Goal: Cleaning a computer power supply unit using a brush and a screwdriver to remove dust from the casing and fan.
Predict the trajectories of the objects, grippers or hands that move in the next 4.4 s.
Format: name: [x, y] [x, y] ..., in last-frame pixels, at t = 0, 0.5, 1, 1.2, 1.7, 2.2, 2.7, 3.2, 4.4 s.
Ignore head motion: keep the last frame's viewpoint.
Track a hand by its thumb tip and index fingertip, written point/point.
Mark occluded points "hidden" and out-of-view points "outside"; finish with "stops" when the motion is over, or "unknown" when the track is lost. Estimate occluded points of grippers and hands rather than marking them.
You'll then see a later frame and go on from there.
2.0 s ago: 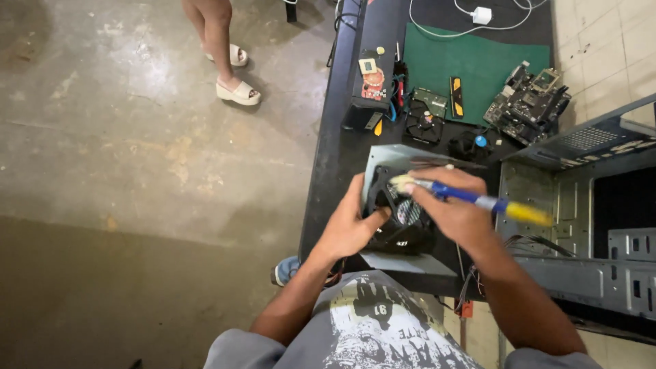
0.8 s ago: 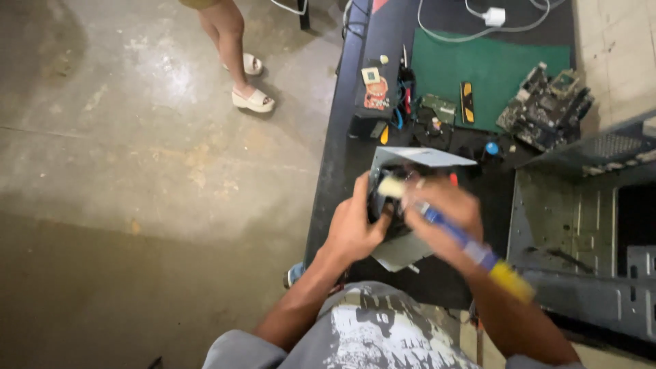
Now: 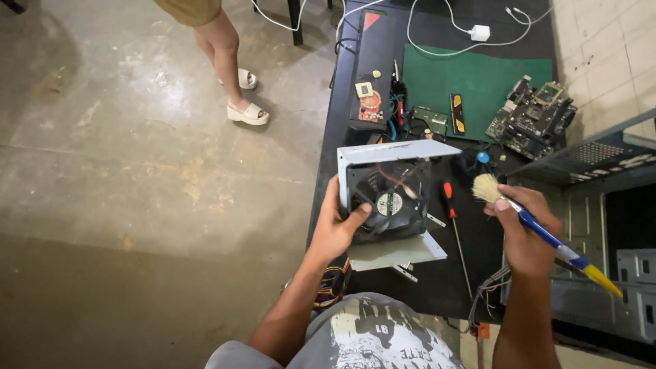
blue and yellow paintbrush: [543, 234] [511, 211] [481, 212] [477, 212] [474, 211] [521, 235] [515, 219] [499, 199] [464, 196]
grey metal power supply cover with fan: [391, 203] [388, 194] [398, 206] [398, 197] [408, 192] [410, 200] [411, 207] [409, 218] [415, 205]
left hand: [367, 202]/[358, 172] [369, 206]/[351, 165] [383, 210]/[373, 166] [382, 200]/[360, 165] [419, 254]/[415, 200] [371, 236]/[384, 195] [399, 260]/[403, 212] [384, 258]/[387, 216] [416, 271]/[419, 233]
right hand: [496, 203]/[498, 190] [471, 188]/[461, 178] [424, 216]/[422, 186] [411, 204]/[419, 183] [412, 197]/[422, 185] [450, 227]/[444, 203] [432, 219]/[422, 211] [419, 215]/[413, 206] [436, 178]/[421, 163]

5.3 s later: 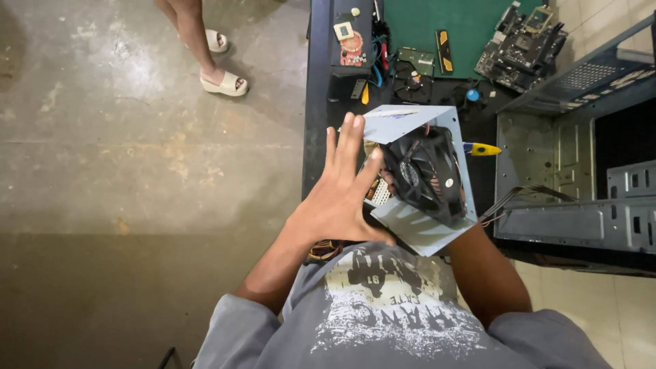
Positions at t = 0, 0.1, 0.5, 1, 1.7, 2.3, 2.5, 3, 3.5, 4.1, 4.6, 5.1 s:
blue and yellow paintbrush: [469, 149] [472, 148] [464, 146] [406, 133] [417, 116] [493, 145] [449, 198] [488, 168] [472, 163] [464, 173] [429, 198] [506, 167]
grey metal power supply cover with fan: [422, 176] [423, 176] [425, 184] [405, 188] [387, 156] [356, 157] [354, 155] [365, 157] [374, 162] [384, 168] [376, 160] [382, 167]
left hand: [402, 242]/[384, 150] [404, 239]/[389, 154] [386, 230]/[355, 128] [364, 220]/[367, 155] [319, 176]/[317, 177] [335, 180]/[342, 158] [332, 188]/[344, 159] [365, 202]/[363, 169] [383, 211]/[383, 187] [390, 207]/[389, 182] [387, 207]/[390, 190] [380, 190]/[379, 162]
right hand: [403, 148]/[378, 144] [399, 148]/[378, 143] [389, 136]/[379, 128] [371, 157]/[374, 163] [385, 121]/[393, 119] [456, 117]/[447, 94] [415, 175]/[404, 156] [424, 132]/[419, 123] [388, 153]/[401, 137] [382, 155]/[395, 146] [366, 169]/[377, 159] [414, 143]/[425, 129]

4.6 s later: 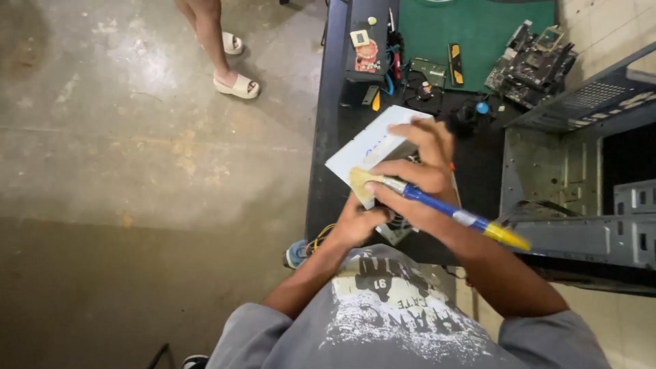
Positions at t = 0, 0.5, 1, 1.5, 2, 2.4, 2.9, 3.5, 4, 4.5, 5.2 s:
blue and yellow paintbrush: [436, 206] [514, 180] [459, 184] [454, 174] [441, 206] [432, 232] [432, 221] [453, 186] [457, 199] [485, 205] [465, 192]
grey metal power supply cover with fan: [384, 167] [390, 174] [374, 162] [366, 155] [358, 153] [349, 150] [356, 155] [362, 157] [355, 156] [364, 157] [352, 159]
left hand: [393, 215]/[396, 198] [387, 196]/[387, 169] [377, 189]/[371, 147] [380, 199]/[370, 152] [363, 198]/[360, 161] [363, 194]/[347, 151] [371, 192]/[358, 155] [371, 195]/[360, 156] [379, 202]/[372, 167] [392, 213]/[389, 174] [379, 205]/[378, 173]
right hand: [375, 174]/[386, 164] [423, 151]/[435, 138] [402, 177]/[404, 170] [412, 170]/[412, 166] [403, 179]/[403, 175] [394, 211]/[387, 204] [394, 205]/[388, 198] [393, 195]/[391, 184] [402, 182]/[404, 177] [429, 189]/[429, 190] [416, 178]/[416, 187]

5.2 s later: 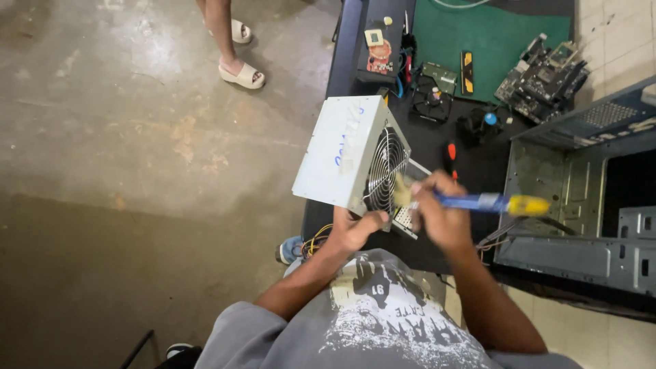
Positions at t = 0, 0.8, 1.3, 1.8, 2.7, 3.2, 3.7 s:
blue and yellow paintbrush: [467, 202] [453, 200] [464, 179] [456, 176] [448, 172] [461, 189] [442, 193]
grey metal power supply cover with fan: [356, 160] [358, 157] [361, 156] [365, 164] [372, 167] stops
left hand: [380, 209]/[381, 176] [374, 206]/[369, 171] [375, 197]/[366, 157] [373, 198]/[363, 154] [369, 199]/[374, 157] [369, 199]/[372, 157] [378, 206]/[373, 172]
right hand: [418, 184]/[417, 193] [406, 183]/[406, 181] [413, 174]/[411, 170] [406, 173]/[406, 158] [401, 184]/[396, 180] [400, 186]/[397, 171] [393, 182]/[387, 172]

